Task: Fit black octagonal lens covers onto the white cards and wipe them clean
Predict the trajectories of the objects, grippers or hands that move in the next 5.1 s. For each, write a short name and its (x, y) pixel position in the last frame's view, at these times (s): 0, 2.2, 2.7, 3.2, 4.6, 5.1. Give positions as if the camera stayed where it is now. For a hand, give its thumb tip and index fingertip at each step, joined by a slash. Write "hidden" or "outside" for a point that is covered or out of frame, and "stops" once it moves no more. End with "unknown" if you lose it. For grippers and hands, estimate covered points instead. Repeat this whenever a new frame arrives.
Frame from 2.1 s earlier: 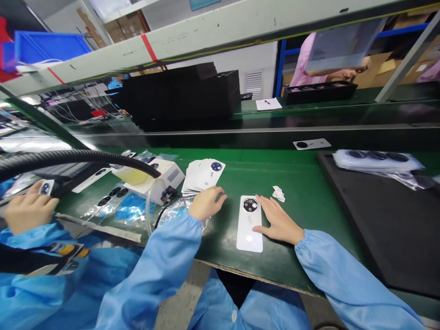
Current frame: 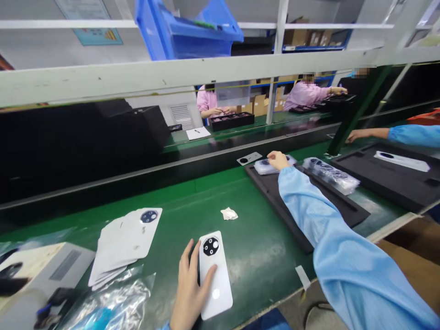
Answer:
clear sheet of black octagonal lens covers: hidden hidden hidden hidden (306, 195) (259, 264)
stack of plastic lens cover sheets: (274, 165) (291, 188) (287, 195) (285, 196) (292, 200) (292, 200)
right hand: (264, 159)/(265, 156) (287, 181)/(287, 181) (295, 190)/(296, 185) (294, 188)/(297, 182) (307, 193)/(303, 183) (260, 253)/(255, 245)

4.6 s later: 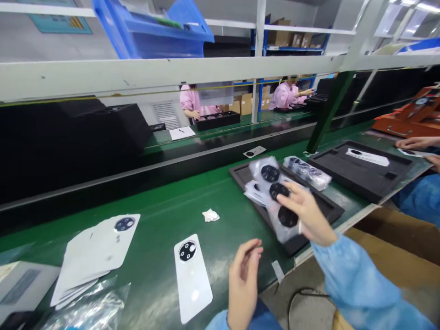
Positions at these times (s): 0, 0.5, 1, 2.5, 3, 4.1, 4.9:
clear sheet of black octagonal lens covers: (278, 194) (233, 264) (231, 275) (135, 262) (114, 228) (186, 167) (187, 167)
stack of plastic lens cover sheets: (258, 192) (258, 192) (258, 192) (273, 201) (266, 199) stops
left hand: (255, 252)/(259, 243) (219, 305)/(220, 287) (234, 329)/(238, 320) (133, 246)/(116, 235) (56, 225)/(95, 204) (148, 226)/(162, 221) (145, 221)/(161, 219)
right hand: (278, 193)/(277, 182) (234, 253)/(231, 245) (235, 265)/(233, 254) (288, 160)/(286, 158) (111, 202)/(130, 209) (194, 156)/(202, 171) (199, 157)/(202, 168)

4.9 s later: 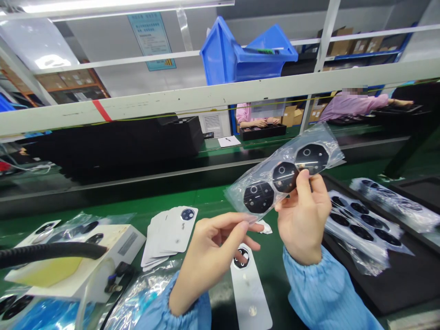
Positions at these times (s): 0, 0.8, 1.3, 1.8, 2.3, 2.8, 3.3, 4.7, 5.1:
clear sheet of black octagonal lens covers: (285, 177) (233, 184) (222, 190) (243, 166) (226, 181) (235, 209) (233, 219) (264, 189) (264, 188)
left hand: (251, 221)/(261, 223) (228, 204)/(237, 219) (235, 208)/(239, 217) (241, 201)/(245, 208) (223, 193)/(220, 175) (222, 197)/(222, 186) (205, 188)/(207, 185) (222, 208)/(227, 207) (223, 206)/(229, 211)
right hand: (303, 169)/(301, 180) (250, 179)/(275, 159) (235, 197)/(229, 187) (252, 184)/(245, 171) (257, 178)/(250, 173) (246, 187)/(238, 182) (238, 197)/(229, 190) (286, 162)/(283, 161) (288, 160)/(286, 160)

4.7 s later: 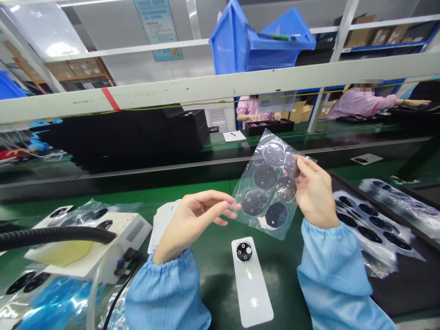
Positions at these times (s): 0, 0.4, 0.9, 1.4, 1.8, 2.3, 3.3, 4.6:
clear sheet of black octagonal lens covers: (272, 185) (273, 184) (227, 215) (231, 203) (229, 207) (234, 217) (241, 187) (233, 212)
left hand: (230, 202)/(236, 201) (232, 200)/(237, 205) (228, 185)/(229, 188) (230, 187)/(232, 189) (232, 189)/(234, 194) (233, 188)/(232, 185) (228, 161)/(232, 161) (209, 209)/(206, 207)
right hand: (297, 158)/(294, 157) (299, 156)/(297, 156) (234, 186)/(231, 185) (237, 196)/(225, 191) (236, 194)/(228, 195) (237, 185)/(238, 189) (235, 162)/(234, 165) (218, 206)/(218, 204)

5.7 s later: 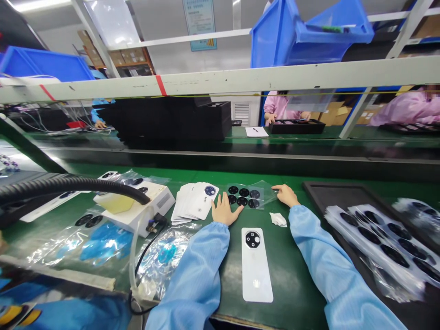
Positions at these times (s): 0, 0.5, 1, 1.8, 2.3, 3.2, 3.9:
clear protective film: (265, 192) (278, 195) (285, 174) hidden hidden hidden hidden
pile of clear and blue plastic films: (165, 258) (165, 258) (165, 258) (167, 270) (169, 264) (178, 274) (182, 263)
left hand: (242, 206)/(229, 193) (241, 206)/(225, 193) (243, 198)/(229, 188) (169, 250)/(179, 234) (154, 266)/(145, 249) (167, 272)/(154, 258) (169, 259)/(148, 244)
right hand: (273, 191)/(275, 188) (296, 183)/(300, 182) (291, 159)/(285, 155) (185, 236)/(190, 218) (172, 235)/(174, 228) (183, 252)/(189, 249) (189, 244)/(195, 230)

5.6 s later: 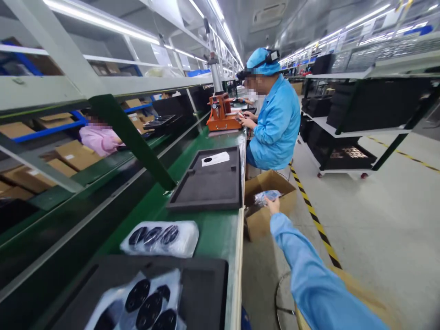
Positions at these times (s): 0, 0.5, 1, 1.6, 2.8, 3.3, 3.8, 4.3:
right hand: (268, 194)/(269, 194) (267, 231)/(268, 229) outside unknown

